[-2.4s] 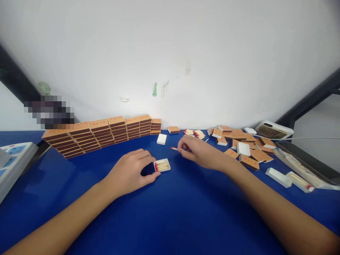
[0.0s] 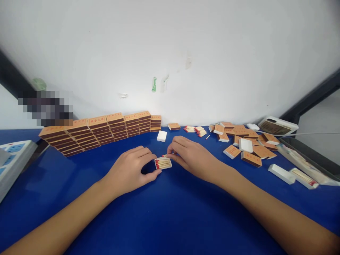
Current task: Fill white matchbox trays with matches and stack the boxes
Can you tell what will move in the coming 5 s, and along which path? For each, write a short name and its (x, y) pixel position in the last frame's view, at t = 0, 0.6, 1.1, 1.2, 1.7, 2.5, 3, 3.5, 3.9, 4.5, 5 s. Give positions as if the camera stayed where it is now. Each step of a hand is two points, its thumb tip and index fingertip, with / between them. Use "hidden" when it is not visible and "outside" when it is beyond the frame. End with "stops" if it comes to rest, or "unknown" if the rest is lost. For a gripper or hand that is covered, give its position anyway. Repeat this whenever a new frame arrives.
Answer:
red-tipped match: hidden hidden hidden hidden (189, 132) (162, 160) hidden hidden hidden hidden hidden
right hand: (169, 154)/(170, 156) (166, 157)/(168, 158) (193, 132)/(192, 134) (193, 132)/(191, 133) (191, 133)/(191, 135) (163, 157)/(165, 161) (184, 136)/(183, 138) (193, 132)/(191, 133) stops

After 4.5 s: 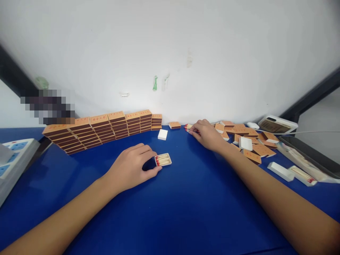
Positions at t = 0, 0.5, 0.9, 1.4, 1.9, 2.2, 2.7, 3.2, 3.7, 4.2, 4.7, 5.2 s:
red-tipped match: hidden (190, 130) (189, 132) (162, 157) hidden hidden hidden hidden hidden hidden hidden hidden
red-tipped match: hidden hidden hidden hidden hidden hidden hidden (188, 131) (179, 135) (161, 160) hidden hidden
right hand: (191, 132)/(192, 134) (191, 131)/(192, 133) (192, 131)/(193, 134) (165, 154)/(166, 157) (166, 157)/(168, 159) (190, 130)/(188, 130) (192, 130)/(189, 130) (190, 131)/(188, 131) (182, 134)/(182, 137) (165, 158)/(165, 161) (192, 129)/(189, 128) (192, 130)/(188, 129)

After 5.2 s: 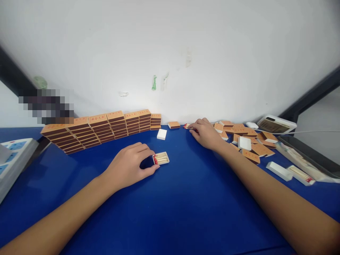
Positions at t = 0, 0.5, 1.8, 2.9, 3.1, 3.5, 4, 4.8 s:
red-tipped match: hidden (188, 131) (160, 158) hidden hidden hidden hidden hidden
red-tipped match: hidden hidden (188, 131) (188, 131) (187, 131) (182, 132) (160, 158) hidden
right hand: (191, 130)/(188, 129) (189, 131)/(191, 133) (163, 157)/(166, 159) (180, 137)/(180, 139) (191, 130)/(191, 132) (187, 131)/(188, 135) (165, 156)/(166, 159) (166, 156)/(167, 158)

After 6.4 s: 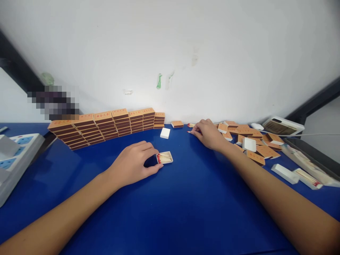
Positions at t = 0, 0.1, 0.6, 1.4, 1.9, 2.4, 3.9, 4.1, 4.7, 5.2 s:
red-tipped match: (190, 132) (189, 133) (190, 133) (164, 156) hidden hidden hidden hidden hidden hidden
red-tipped match: hidden hidden hidden hidden hidden hidden (189, 132) (188, 132) (181, 134) (164, 156)
right hand: (191, 131)/(193, 134) (190, 131)/(192, 134) (193, 132)/(194, 133) (168, 154)/(170, 158) (168, 157)/(167, 160) (196, 128)/(192, 127) (192, 130)/(192, 132) (193, 131)/(192, 133) (186, 134)/(185, 138) (169, 154)/(170, 157)

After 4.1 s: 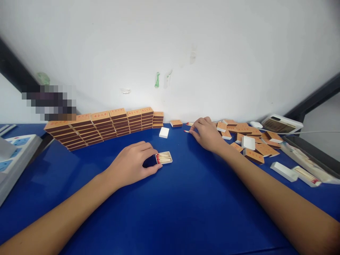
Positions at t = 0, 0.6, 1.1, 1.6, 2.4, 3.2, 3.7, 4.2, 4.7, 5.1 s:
red-tipped match: (188, 132) (180, 134) (163, 156) hidden hidden hidden hidden hidden hidden hidden
right hand: (192, 130)/(191, 132) (185, 134)/(184, 138) (168, 154)/(169, 157) (168, 155)/(166, 157) (171, 157)/(163, 159) (170, 157)/(168, 162) (169, 157)/(162, 159) (172, 159)/(159, 163) (175, 148)/(164, 150) (169, 123)/(180, 125)

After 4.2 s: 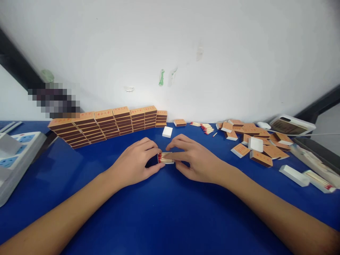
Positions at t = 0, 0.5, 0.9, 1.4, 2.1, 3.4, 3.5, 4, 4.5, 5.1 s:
white matchbox tray with matches: (166, 159) (166, 158) (164, 156) (162, 151) (163, 149) (159, 172) (158, 170) hidden hidden hidden
orange matchbox sleeve: (180, 123) (180, 123) (177, 122) (187, 147) (180, 147) (165, 168) (164, 165) (137, 107) (133, 107) (133, 107)
left hand: (164, 164)/(163, 155) (164, 165)/(164, 153) (163, 162)/(160, 154) (161, 157)/(158, 150) (162, 156)/(160, 146) (171, 190)/(154, 168) (169, 184)/(154, 163) (161, 153)/(153, 154) (147, 137)/(147, 134) (138, 121)/(135, 121)
right hand: (176, 160)/(162, 163) (178, 148)/(168, 149) (172, 122)/(184, 124) (186, 149)/(195, 142) (181, 155)/(178, 144) (167, 179)/(155, 161) (168, 175)/(157, 156) (136, 113)/(137, 105) (146, 111)/(145, 105) (170, 134)/(171, 127)

